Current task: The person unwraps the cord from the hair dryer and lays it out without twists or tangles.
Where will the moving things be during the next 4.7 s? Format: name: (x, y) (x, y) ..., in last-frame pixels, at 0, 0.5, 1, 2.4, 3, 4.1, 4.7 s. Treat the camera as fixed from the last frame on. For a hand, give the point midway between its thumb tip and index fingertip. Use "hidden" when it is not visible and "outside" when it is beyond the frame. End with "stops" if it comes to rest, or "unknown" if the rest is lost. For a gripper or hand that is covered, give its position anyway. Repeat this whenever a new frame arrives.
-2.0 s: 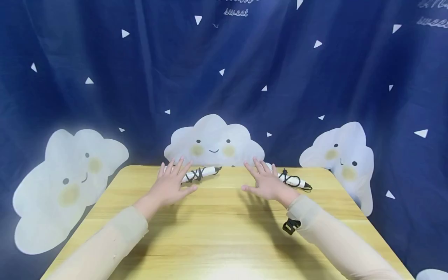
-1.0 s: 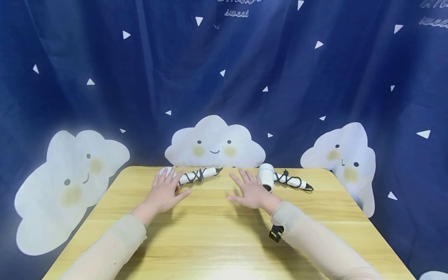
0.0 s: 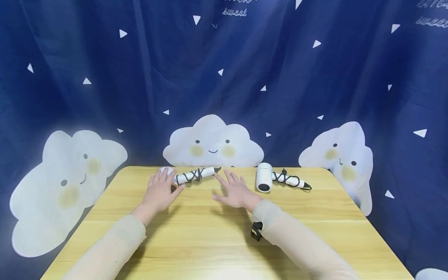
left hand: (178, 179) (171, 176) (168, 172) (165, 173) (164, 176) (168, 180) (169, 182)

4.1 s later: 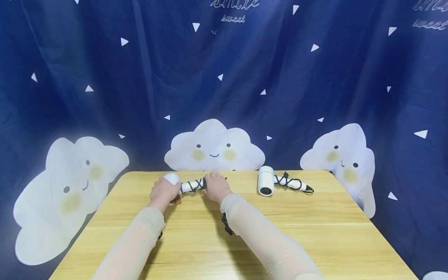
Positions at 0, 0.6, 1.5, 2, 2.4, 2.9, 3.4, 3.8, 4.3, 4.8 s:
white hair dryer with copper ring and black cord: (188, 187) (190, 188) (192, 191) (195, 193) (197, 194) (200, 195) (204, 197) (207, 196) (211, 196) (213, 197)
left hand: (169, 185) (170, 187) (173, 188) (177, 192) (179, 194) (181, 194) (186, 195) (190, 196) stops
right hand: (203, 184) (205, 188) (210, 193) (214, 192) (217, 193) (220, 196) (225, 197) (229, 197) (232, 196) (235, 198)

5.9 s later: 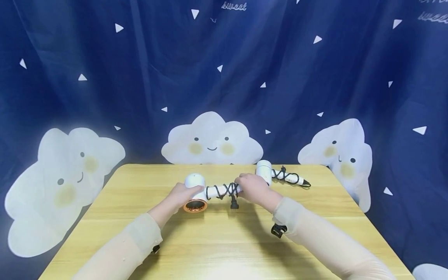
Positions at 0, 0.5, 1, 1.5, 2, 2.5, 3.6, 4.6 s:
right hand: (237, 192) (238, 187) (237, 188) (231, 194) (231, 194) (230, 194) (231, 182) (233, 171)

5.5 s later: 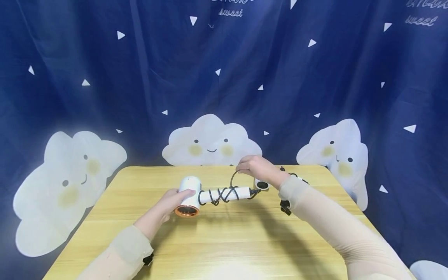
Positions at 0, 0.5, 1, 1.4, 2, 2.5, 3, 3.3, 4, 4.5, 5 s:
right hand: (236, 173) (237, 178) (241, 185) (246, 194) (242, 205) (242, 215) (239, 221) (240, 220) (236, 189) (238, 163) (240, 150)

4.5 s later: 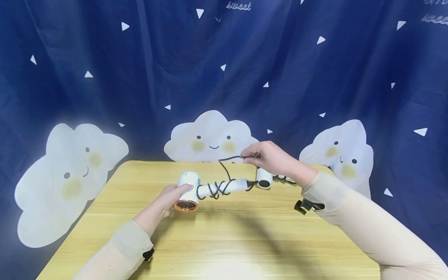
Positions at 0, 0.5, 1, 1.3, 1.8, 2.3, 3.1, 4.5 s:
left hand: (189, 189) (190, 190) (191, 190) (191, 190) (188, 189) (186, 187) (181, 185) (181, 187)
right hand: (242, 161) (243, 148) (248, 146) (249, 151) (253, 165) (254, 179) (254, 199) (245, 187)

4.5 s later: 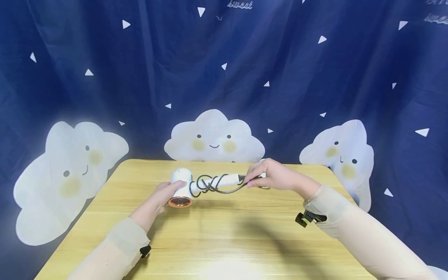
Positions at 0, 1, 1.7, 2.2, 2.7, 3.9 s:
right hand: (245, 187) (238, 149) (240, 149) (243, 155) (248, 165) (254, 186)

